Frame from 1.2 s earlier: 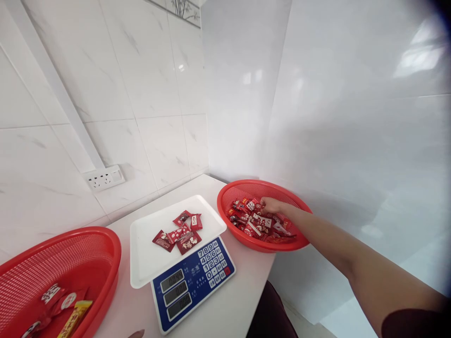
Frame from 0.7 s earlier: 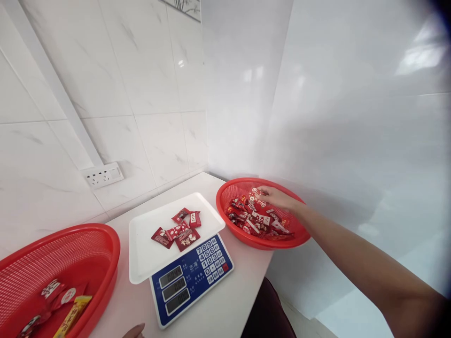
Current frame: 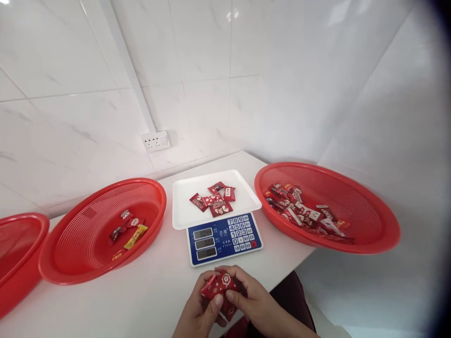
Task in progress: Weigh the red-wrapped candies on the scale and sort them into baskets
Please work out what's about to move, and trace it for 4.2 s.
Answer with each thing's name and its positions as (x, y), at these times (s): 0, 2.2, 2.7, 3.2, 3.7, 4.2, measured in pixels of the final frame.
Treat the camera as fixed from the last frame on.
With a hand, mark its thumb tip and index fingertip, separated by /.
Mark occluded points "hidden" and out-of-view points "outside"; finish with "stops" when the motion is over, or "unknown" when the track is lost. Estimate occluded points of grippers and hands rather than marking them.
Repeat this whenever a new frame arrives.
red flower-patterned candy packet: (218, 284) hidden (206, 291) (209, 294) (218, 302) (227, 314)
red polka-dot candy packet: hidden hidden hidden hidden (216, 276) (225, 287)
small orange-red candy: hidden (328, 207) (249, 185) (208, 191) stops
right hand: (224, 292)/(217, 280) (327, 209)/(327, 206) (256, 185)/(253, 187) (242, 232)/(239, 232) (235, 275)/(239, 287) (232, 282)/(225, 292)

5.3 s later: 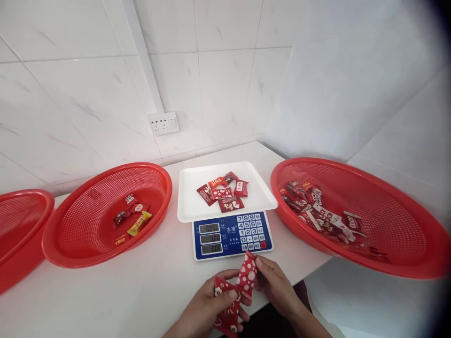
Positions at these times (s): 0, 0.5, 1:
red flower-patterned candy packet: (226, 308) (220, 289) (220, 290)
red polka-dot candy packet: (247, 276) (235, 295) (237, 305)
left hand: (237, 288)/(239, 273) (241, 298)/(233, 272) (245, 302)/(234, 277)
right hand: (254, 258)/(253, 277) (237, 280)/(240, 298) (238, 283)/(247, 294)

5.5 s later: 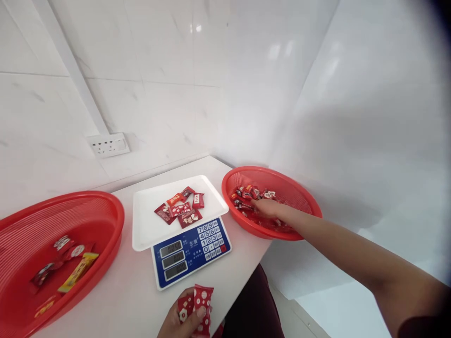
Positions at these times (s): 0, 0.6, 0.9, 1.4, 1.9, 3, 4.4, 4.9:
red flower-patterned candy packet: (185, 309) (187, 313) (184, 312) (173, 309) (171, 310) (176, 312) stops
red polka-dot candy packet: (203, 308) (203, 310) (201, 308) (187, 301) (186, 302) (190, 305) (190, 307) (188, 301)
small orange-red candy: hidden (265, 203) (241, 255) (207, 289) (202, 299) (212, 274) (209, 292) (200, 292)
left hand: (203, 299)/(201, 287) (204, 306)/(203, 291) (204, 307)/(206, 294) (196, 302)/(192, 289) (195, 298)/(190, 290) (198, 303)/(195, 288) (190, 289)/(196, 292) (194, 295)/(197, 285)
right hand: (255, 210)/(253, 204) (258, 202)/(262, 208) (235, 249)/(241, 256) (195, 296)/(203, 298) (198, 295)/(207, 313) (214, 266)/(221, 284) (209, 284)/(218, 302) (196, 293)/(193, 287)

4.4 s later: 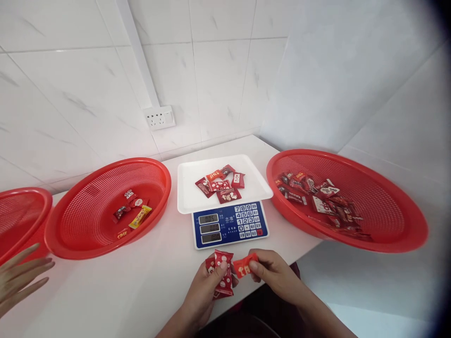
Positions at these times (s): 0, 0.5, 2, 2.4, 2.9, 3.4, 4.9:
red flower-patterned candy packet: (211, 269) (211, 269) (249, 273) (247, 272) (246, 269) stops
small orange-red candy: (245, 267) (234, 263) hidden hidden hidden hidden hidden
red plastic basket: (18, 222) (18, 222) (57, 224) (109, 211) stops
bunch of dark red and dotted candy packets: (212, 186) (212, 186) (212, 186) (212, 186) (217, 181) (180, 172) hidden
bunch of dark red candy packets with white labels: (232, 183) (232, 183) (232, 183) (232, 183) (232, 183) (232, 183) (195, 165)
left hand: (226, 258)/(229, 261) (229, 264)/(231, 256) (129, 212)/(125, 209) (178, 197)/(168, 178) (229, 184)/(220, 170) (190, 167)/(184, 164) (204, 161)/(201, 161)
right hand: (246, 259)/(252, 278) (232, 262)/(227, 257) (242, 254)/(228, 263) (242, 252)/(228, 261) stops

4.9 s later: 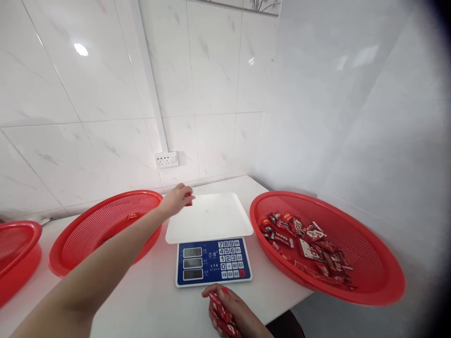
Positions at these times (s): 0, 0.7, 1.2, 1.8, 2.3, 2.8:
red flower-patterned candy packet: (223, 316) (225, 235) (208, 214) (203, 215) stops
red polka-dot candy packet: hidden hidden hidden (217, 206) (214, 209) (207, 209)
small orange-red candy: hidden hidden (215, 203) hidden hidden (218, 219)
bunch of dark red candy packets with white labels: (188, 199) (129, 242) stops
left hand: (194, 196)/(192, 196) (203, 314)/(212, 303) (194, 301)/(202, 305) stops
right hand: (218, 286)/(205, 297) (220, 217)/(216, 217) (207, 206)/(208, 203) (216, 201)/(215, 198) (219, 204)/(215, 202) (216, 206)/(215, 196)

